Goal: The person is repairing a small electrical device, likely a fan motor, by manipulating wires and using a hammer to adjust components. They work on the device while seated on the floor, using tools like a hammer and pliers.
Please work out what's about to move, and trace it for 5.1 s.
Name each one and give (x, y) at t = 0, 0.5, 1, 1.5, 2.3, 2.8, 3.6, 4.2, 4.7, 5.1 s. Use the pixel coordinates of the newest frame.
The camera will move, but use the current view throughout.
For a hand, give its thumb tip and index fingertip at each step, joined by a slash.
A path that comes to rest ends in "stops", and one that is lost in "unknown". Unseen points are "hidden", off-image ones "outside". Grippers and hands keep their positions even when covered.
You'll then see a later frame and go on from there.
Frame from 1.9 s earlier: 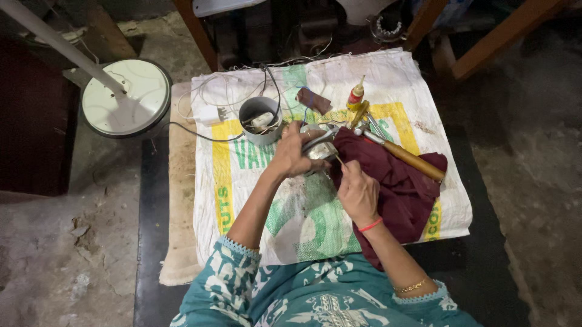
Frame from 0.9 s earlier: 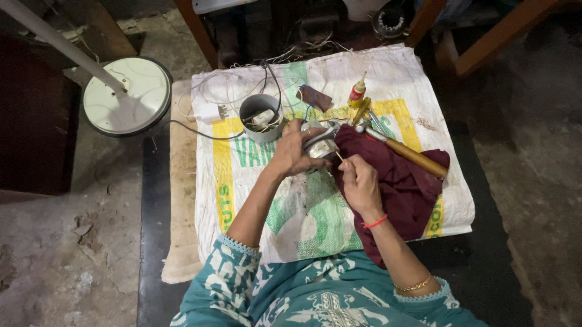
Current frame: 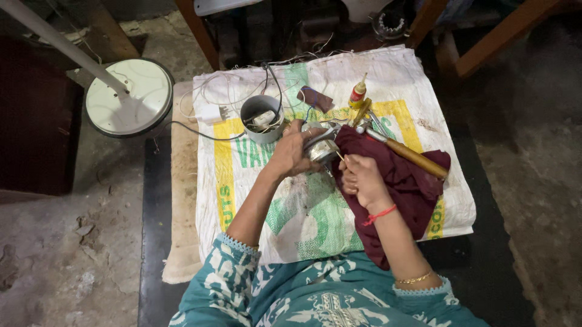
left hand: (319, 171)/(324, 129) (319, 174)/(324, 131) (320, 173)/(324, 130) (319, 172)/(325, 130) (320, 168)/(323, 130) (322, 170)/(323, 130) (320, 172)/(324, 132) (322, 172)/(325, 131) (322, 171)/(314, 111) (322, 164)/(283, 117)

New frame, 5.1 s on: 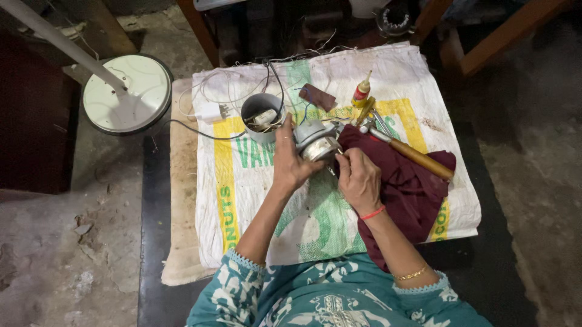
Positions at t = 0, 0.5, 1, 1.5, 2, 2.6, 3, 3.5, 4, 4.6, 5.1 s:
grey metal fan motor with wires: (316, 143) (318, 141) (323, 146) (325, 154) (320, 155) (319, 160) (325, 153) (317, 146) stops
left hand: (326, 162)/(286, 114) (326, 163)/(303, 119) (327, 172)/(308, 129) (327, 181)/(304, 133) (327, 188)/(286, 142) (327, 173)/(303, 138) (322, 168)/(314, 135) (318, 162)/(299, 128) (305, 179)/(298, 132) (328, 157)/(312, 111) (326, 156)/(304, 110)
right hand: (340, 154)/(347, 157) (343, 150)/(345, 159) (348, 159)/(343, 174) (353, 139)/(348, 129) (337, 177)/(338, 120) (331, 172)/(321, 132) (335, 171)/(341, 134) (337, 174)/(341, 174) stops

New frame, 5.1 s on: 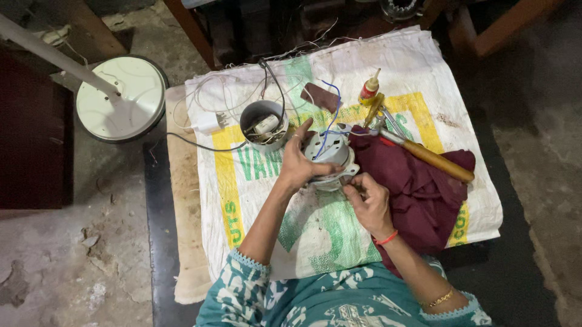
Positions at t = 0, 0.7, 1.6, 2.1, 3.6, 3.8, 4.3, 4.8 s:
left hand: (338, 171)/(310, 120) (344, 172)/(310, 127) (339, 176)/(322, 129) (337, 175)/(328, 130) (335, 182)/(330, 135) (335, 178)/(329, 134) (329, 173)/(325, 132) (332, 179)/(335, 131)
right hand: (346, 187)/(352, 188) (319, 191)/(354, 145) (319, 191)/(355, 147) (332, 199)/(363, 161) (352, 190)/(351, 192) (355, 188)/(359, 188) (356, 184)/(357, 186) (353, 189)/(355, 187)

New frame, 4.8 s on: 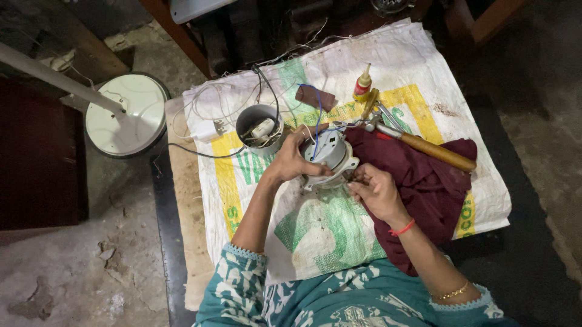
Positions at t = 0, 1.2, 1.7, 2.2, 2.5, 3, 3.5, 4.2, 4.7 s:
left hand: (327, 174)/(327, 127) (319, 179)/(332, 129) (318, 174)/(329, 129) (337, 164)/(316, 120) (333, 158)/(307, 118) (332, 162)/(318, 129) (331, 163)/(317, 128) (333, 157)/(313, 123) (333, 157)/(307, 122)

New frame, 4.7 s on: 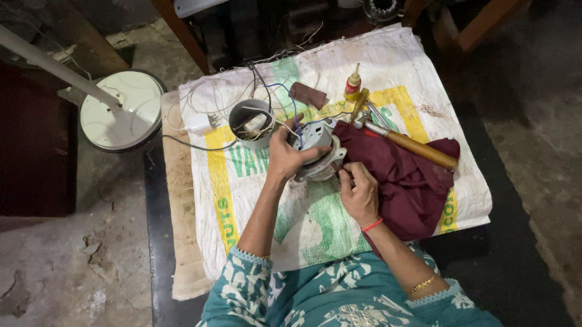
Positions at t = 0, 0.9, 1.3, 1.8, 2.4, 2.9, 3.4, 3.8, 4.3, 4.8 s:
left hand: (325, 151)/(300, 117) (323, 163)/(309, 122) (319, 164)/(314, 121) (317, 163)/(317, 120) (318, 166)/(320, 121) (315, 171)/(323, 125) (317, 164)/(320, 125) (320, 159)/(319, 121) stops

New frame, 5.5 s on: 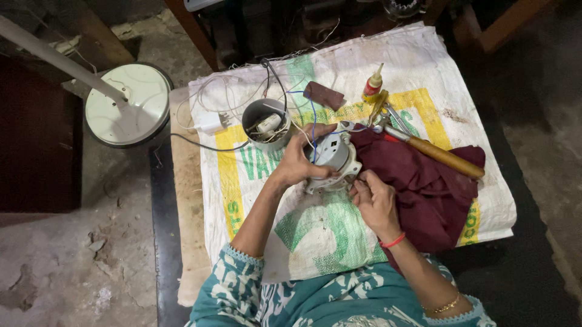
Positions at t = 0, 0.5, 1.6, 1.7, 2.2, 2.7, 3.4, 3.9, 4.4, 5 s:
left hand: (332, 176)/(334, 129) (341, 174)/(332, 125) (326, 183)/(342, 141) (326, 181)/(344, 141) (322, 186)/(345, 137) (325, 189)/(349, 136) (324, 193)/(349, 125) (316, 185)/(342, 131) (317, 180)/(342, 129) (338, 186)/(338, 122)
right hand: (359, 182)/(357, 187) (328, 203)/(371, 146) (327, 190)/(358, 149) stops

